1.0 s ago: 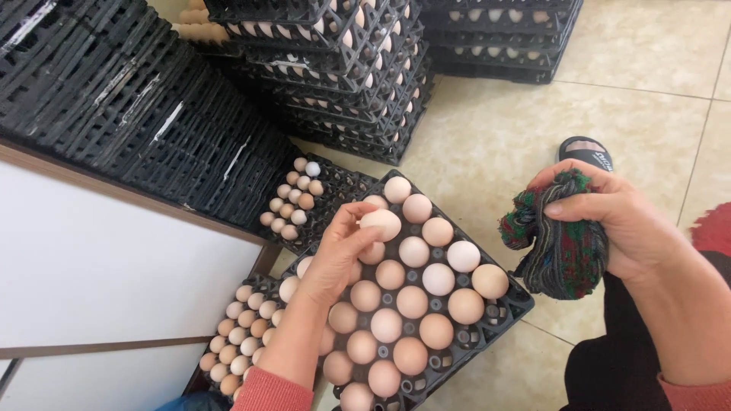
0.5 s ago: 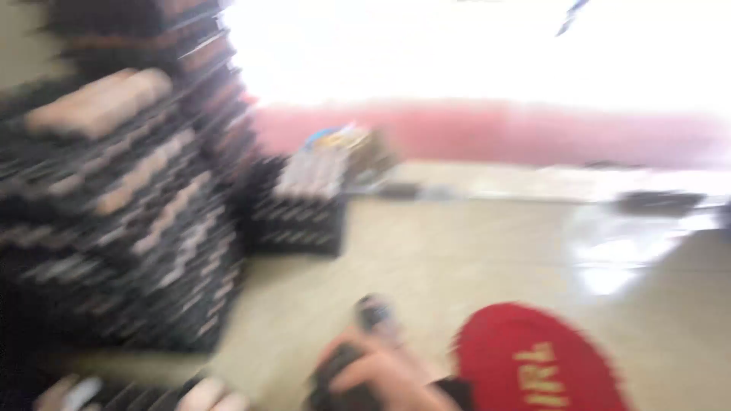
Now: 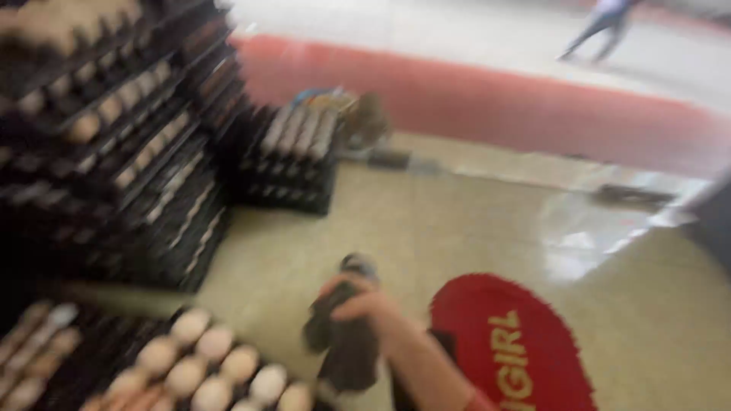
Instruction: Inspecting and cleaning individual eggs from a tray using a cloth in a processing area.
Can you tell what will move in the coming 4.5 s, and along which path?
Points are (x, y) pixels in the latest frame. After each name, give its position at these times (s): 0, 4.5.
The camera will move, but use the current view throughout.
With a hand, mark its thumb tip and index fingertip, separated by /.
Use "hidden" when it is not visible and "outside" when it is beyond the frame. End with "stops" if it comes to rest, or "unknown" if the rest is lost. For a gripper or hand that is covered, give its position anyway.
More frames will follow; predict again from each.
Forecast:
dark striped cloth: (345, 337) (358, 295)
right hand: (344, 319)/(326, 299) (363, 251)/(350, 253)

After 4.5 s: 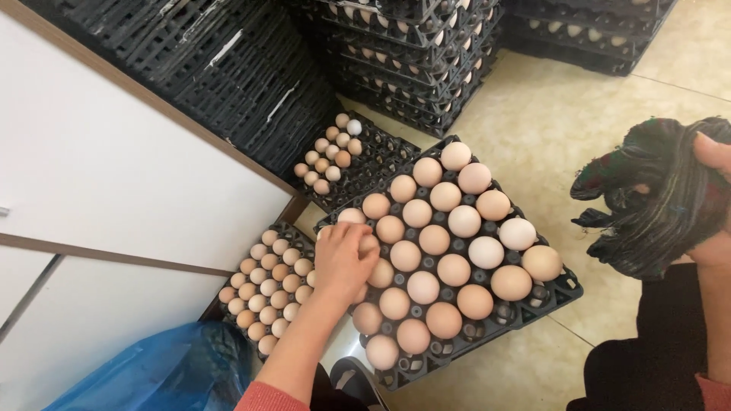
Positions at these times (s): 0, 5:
left hand: (377, 250)/(370, 227) (383, 284)/(363, 256)

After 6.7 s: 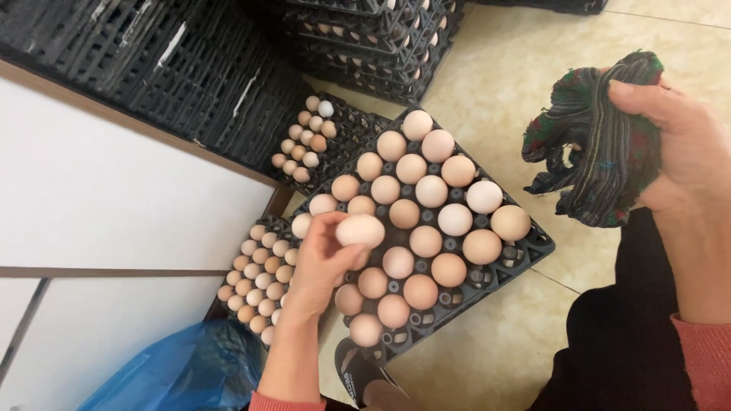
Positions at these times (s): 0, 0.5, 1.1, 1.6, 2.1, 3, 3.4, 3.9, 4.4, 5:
dark striped cloth: (597, 140) (595, 146) (588, 150) (588, 150) (591, 150) (592, 155) (598, 156) (606, 154) stops
light brown egg: (404, 213) (404, 213) (399, 216) (376, 220) hidden hidden hidden hidden hidden hidden
peach egg: (458, 171) (458, 171) (458, 171) (458, 171) (458, 171) (458, 171) (458, 171) (441, 179) (454, 179) (459, 176)
left hand: (362, 246)/(350, 217) (373, 257)/(353, 213) (402, 230)/(391, 205) (370, 229)/(371, 196) (428, 208)/(413, 184) (424, 211)/(427, 180) (445, 197)/(445, 165) (424, 195)/(429, 160) (451, 187)/(458, 162) (474, 216)/(462, 200)
right hand: (624, 93)/(611, 74) (622, 97)/(611, 79) (608, 106)/(587, 85) (609, 105)/(587, 87) (607, 110)/(587, 91) (602, 116)/(583, 97) (605, 119)/(583, 99) (611, 122)/(586, 98) (608, 122)/(582, 101) (610, 122)/(588, 100)

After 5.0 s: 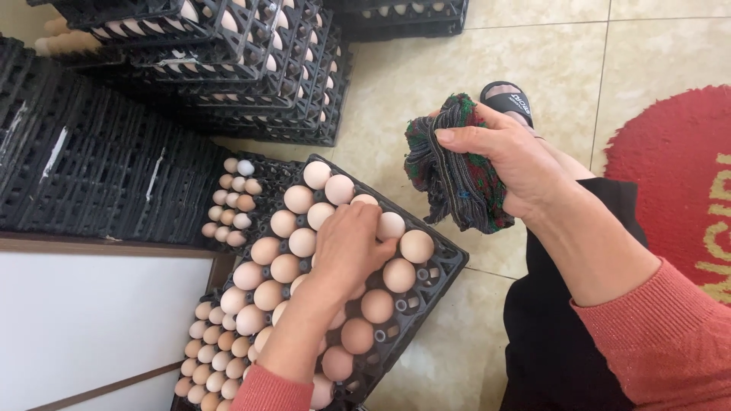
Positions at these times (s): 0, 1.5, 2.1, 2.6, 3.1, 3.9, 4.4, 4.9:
peach egg: (356, 290) hidden hidden (356, 280) (332, 284) (356, 269) stops
pale pink egg: (336, 317) (336, 317) (336, 317) (336, 317) (336, 317) (336, 317) (324, 312) (313, 323)
left hand: (390, 241)/(374, 229) (373, 273)/(357, 243) (378, 273)/(365, 239) (350, 297)/(342, 269) (318, 318)/(311, 270) (322, 310)/(315, 281) (325, 335)/(314, 299) (289, 328)/(305, 301)
right hand: (449, 140)/(432, 123) (442, 137)/(439, 112) (439, 140)/(434, 116) (453, 138)/(440, 122) (453, 136)/(441, 120) (456, 137)/(442, 118) (457, 131)/(444, 113) (463, 129)/(448, 108)

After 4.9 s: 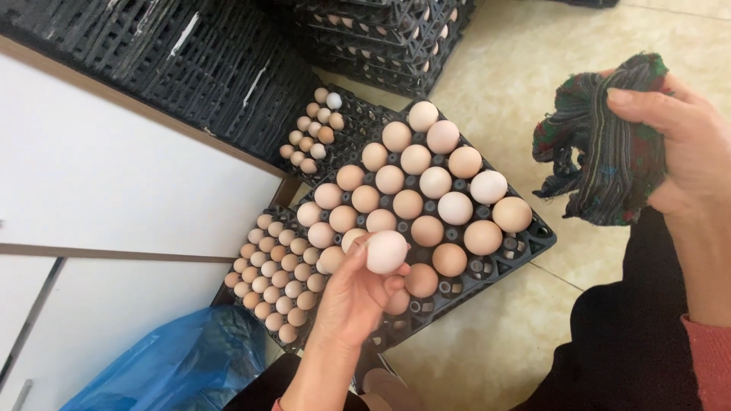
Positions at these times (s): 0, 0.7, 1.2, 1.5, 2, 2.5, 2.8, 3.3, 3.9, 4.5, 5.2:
dark striped cloth: (603, 142) (443, 229) (441, 242) (412, 246) (405, 243) (431, 238) (444, 243) (516, 196) (560, 172) (581, 160) (559, 167)
pale pink egg: (385, 252) (404, 240) (407, 250) (406, 249) (405, 247) (404, 245) (419, 253) (379, 247) (392, 243) stops
left hand: (364, 249)/(380, 231) (380, 245)/(400, 228) (381, 249)/(398, 239) (378, 246)/(395, 237) (376, 241)/(395, 235) (379, 251)/(395, 232) (397, 262)/(402, 234) (385, 269)/(360, 228) (348, 270)/(350, 242) (348, 287)/(341, 245) (320, 254)/(341, 227)
right hand: (623, 101)/(608, 76) (444, 251)/(429, 197) (428, 209)/(421, 186) (402, 264)/(394, 230) (399, 268)/(393, 232) (420, 235)/(412, 203) (424, 215)/(421, 195) (552, 132)/(529, 130) (612, 105)/(574, 101) (627, 91)/(594, 89) (598, 122)/(557, 105)

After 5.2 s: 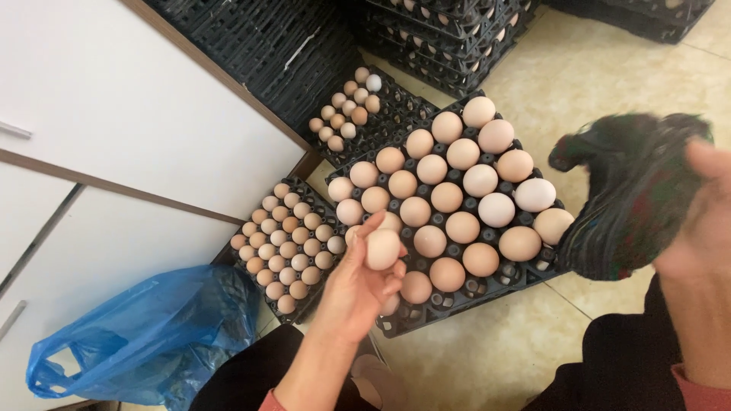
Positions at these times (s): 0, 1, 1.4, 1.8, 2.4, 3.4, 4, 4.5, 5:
dark striped cloth: (628, 194) (538, 228) (570, 213) (591, 208) (598, 206) (588, 205) (597, 201) stops
light tan egg: (382, 249) (410, 256) (384, 252) stops
pinkish egg: (388, 303) (388, 303) (388, 303) (388, 303) (388, 303) (388, 303) (356, 294) (375, 290) (379, 294)
left hand: (359, 236)/(381, 214) (418, 277)/(389, 217) (383, 266)/(390, 231) (368, 275)/(350, 258) (353, 279)/(351, 254) (365, 280)/(349, 240) (356, 310)/(341, 276) (380, 310)/(372, 274) (367, 284)/(358, 262)
right hand: (687, 154)/(638, 131) (555, 192)/(560, 167) (598, 176)/(607, 150) (619, 174)/(611, 150) (624, 166)/(599, 153) (608, 170)/(616, 155) (620, 162)/(603, 144) (615, 166)/(619, 155) (614, 171)/(617, 151)

